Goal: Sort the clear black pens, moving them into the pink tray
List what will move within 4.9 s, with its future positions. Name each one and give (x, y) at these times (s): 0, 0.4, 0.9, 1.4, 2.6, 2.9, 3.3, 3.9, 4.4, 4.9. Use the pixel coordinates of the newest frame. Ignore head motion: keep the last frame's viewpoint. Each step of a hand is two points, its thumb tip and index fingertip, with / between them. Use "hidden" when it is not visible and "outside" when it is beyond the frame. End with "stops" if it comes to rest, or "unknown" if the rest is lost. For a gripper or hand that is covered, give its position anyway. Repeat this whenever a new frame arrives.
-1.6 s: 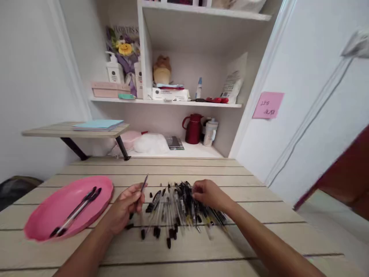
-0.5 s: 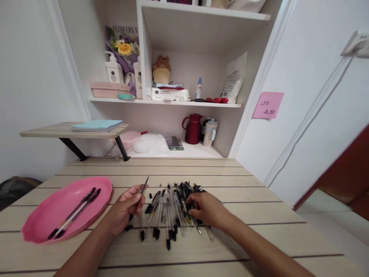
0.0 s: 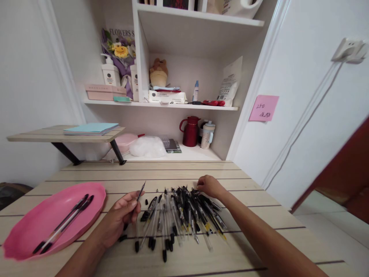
clear black pen: (135, 204) (136, 204) (154, 209) (161, 217) (154, 214) (139, 209) (141, 207) (153, 214) (154, 216) (155, 216)
black pen grip: hidden hidden (187, 183) (173, 193) (158, 200) (144, 191) (145, 191) (158, 201) stops
left hand: (139, 202)/(143, 192) (139, 202)/(144, 193) (155, 208)/(160, 198) (165, 214)/(169, 205) (156, 208)/(158, 195) (143, 198)/(148, 193) (144, 197)/(149, 194) (155, 205)/(161, 208) (158, 207)/(163, 208) (159, 208)/(161, 217)
right hand: (200, 189)/(198, 189) (197, 189)/(196, 190) (189, 179)/(189, 179) (175, 189)/(175, 186) (164, 201)/(169, 208) (194, 174)/(195, 181) (193, 188)/(191, 187) (168, 187)/(167, 184) (163, 196)/(161, 188) (162, 197)/(161, 195)

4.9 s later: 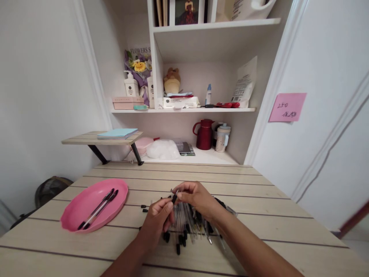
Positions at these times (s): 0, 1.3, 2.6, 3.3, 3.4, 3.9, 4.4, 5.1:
clear black pen: (170, 210) (170, 211) (160, 205) (138, 193) (139, 193) (142, 192) (144, 193) (152, 195)
black pen grip: (174, 199) (174, 201) (162, 189) (136, 181) (137, 180) (140, 179) (143, 180) (157, 187)
left hand: (173, 203)/(175, 213) (173, 204)/(175, 213) (162, 197)/(166, 194) (141, 189)/(138, 187) (140, 188)/(139, 186) (141, 186)/(144, 182) (144, 188)/(148, 183) (156, 192)/(159, 190)
right hand: (176, 193)/(175, 192) (176, 197)/(178, 196) (192, 174)/(190, 175) (166, 194)/(165, 193) (163, 197)/(163, 196) (168, 203)/(165, 201) (167, 209)/(163, 205) (174, 182)/(173, 178)

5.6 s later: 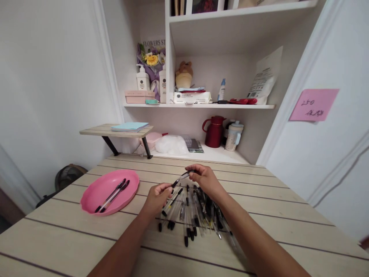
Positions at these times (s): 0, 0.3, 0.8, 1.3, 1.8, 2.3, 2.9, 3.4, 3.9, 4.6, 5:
clear black pen: (168, 191) (172, 193) (174, 192) (172, 192) (140, 174) hidden hidden hidden hidden hidden hidden
clear pen barrel with black end: hidden hidden hidden hidden (159, 214) (159, 214) (161, 215) (155, 201) (155, 197) (167, 202) (167, 199)
clear and black pen cap: (187, 173) (183, 178) (181, 179) (179, 179) (148, 164) hidden hidden hidden hidden hidden hidden
left hand: (173, 189)/(174, 187) (175, 192)/(178, 191) (177, 192)/(181, 196) (174, 193)/(178, 195) (143, 177)/(143, 174) (131, 186)/(131, 188) (161, 206)/(157, 211) (157, 192)/(157, 193) (158, 193)/(156, 193) (168, 198)/(165, 200) (168, 199)/(169, 194)
right hand: (190, 175)/(186, 170) (184, 180)/(181, 173) (179, 178)/(178, 176) (178, 180)/(176, 178) (203, 195)/(199, 192) (221, 208)/(217, 209) (234, 204)/(228, 205) (244, 191)/(241, 194) (210, 191)/(206, 190) (206, 186)/(202, 186) (196, 184)/(195, 182)

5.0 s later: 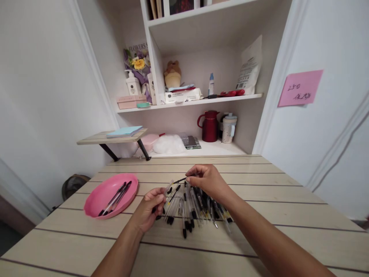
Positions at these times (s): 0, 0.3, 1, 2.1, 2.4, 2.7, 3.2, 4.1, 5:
clear pen barrel with black end: (163, 197) (164, 198) (163, 199) (167, 197) (164, 197) (162, 196) (153, 190) (153, 190) (148, 188)
black ink refill: (181, 180) (190, 170) (190, 171) (174, 189) (169, 188) (165, 185) (155, 179) (155, 179) (149, 177)
left hand: (164, 197)/(165, 192) (165, 198)/(167, 194) (165, 198)/(165, 194) (168, 200)/(169, 195) (167, 197)/(167, 194) (164, 195)/(165, 192) (156, 191)/(157, 187) (156, 190)/(156, 187) (151, 188)/(150, 180)
right hand: (187, 180)/(187, 177) (198, 162)/(196, 164) (199, 163)/(197, 165) (177, 181)/(178, 180) (171, 175)/(173, 177) (166, 174)/(170, 177) (163, 164)/(163, 168) (180, 188)/(176, 189) (205, 205)/(203, 199)

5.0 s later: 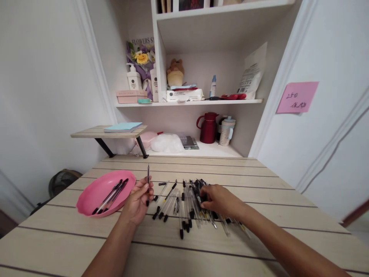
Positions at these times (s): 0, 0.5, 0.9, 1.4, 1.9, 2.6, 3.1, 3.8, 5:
clear pen barrel with black end: (148, 186) (156, 183) (153, 179) (157, 182) (159, 183) (160, 183) (159, 183) (159, 183) (165, 185)
black ink refill: (148, 175) (159, 174) (153, 170) (158, 173) (161, 173) (161, 174) (161, 174) (161, 174) (167, 177)
left hand: (151, 187)/(149, 179) (159, 182)/(160, 177) (156, 181)/(155, 173) (159, 182)/(159, 176) (160, 183)/(162, 178) (161, 184)/(162, 178) (161, 184)/(162, 178) (162, 184)/(163, 179) (167, 187)/(169, 181)
right hand: (204, 206)/(202, 199) (214, 196)/(214, 199) (206, 185)/(205, 186) (190, 177)/(189, 177) (183, 182)/(184, 175) (184, 178)/(185, 176) (190, 176)/(190, 175) (194, 185)/(191, 184) (225, 211)/(228, 214)

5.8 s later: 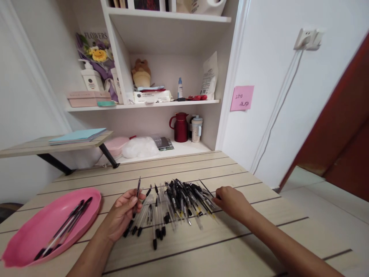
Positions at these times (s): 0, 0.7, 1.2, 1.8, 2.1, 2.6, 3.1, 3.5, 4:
clear pen barrel with black end: (136, 199) (137, 197) (144, 203) (150, 206) (150, 206) (147, 208) stops
black ink refill: (138, 189) (138, 188) (148, 192) (155, 195) (154, 195) (151, 198) hidden hidden hidden
black pen grip: hidden hidden (191, 179) (159, 180) (159, 180) (155, 183) (151, 189) stops
left hand: (138, 200)/(140, 193) (138, 199)/(140, 193) (147, 202)/(149, 197) (152, 206)/(154, 201) (151, 205)/(154, 200) (150, 204)/(154, 201) (149, 203)/(152, 199) (148, 202)/(150, 194) (147, 203)/(149, 194)
right hand: (215, 199)/(220, 204) (202, 189)/(201, 188) (193, 183)/(192, 180) (159, 177)/(161, 175) (159, 178)/(161, 175) (153, 186)/(154, 186) (149, 191)/(148, 192) (146, 193)/(151, 199) (149, 189)/(146, 195)

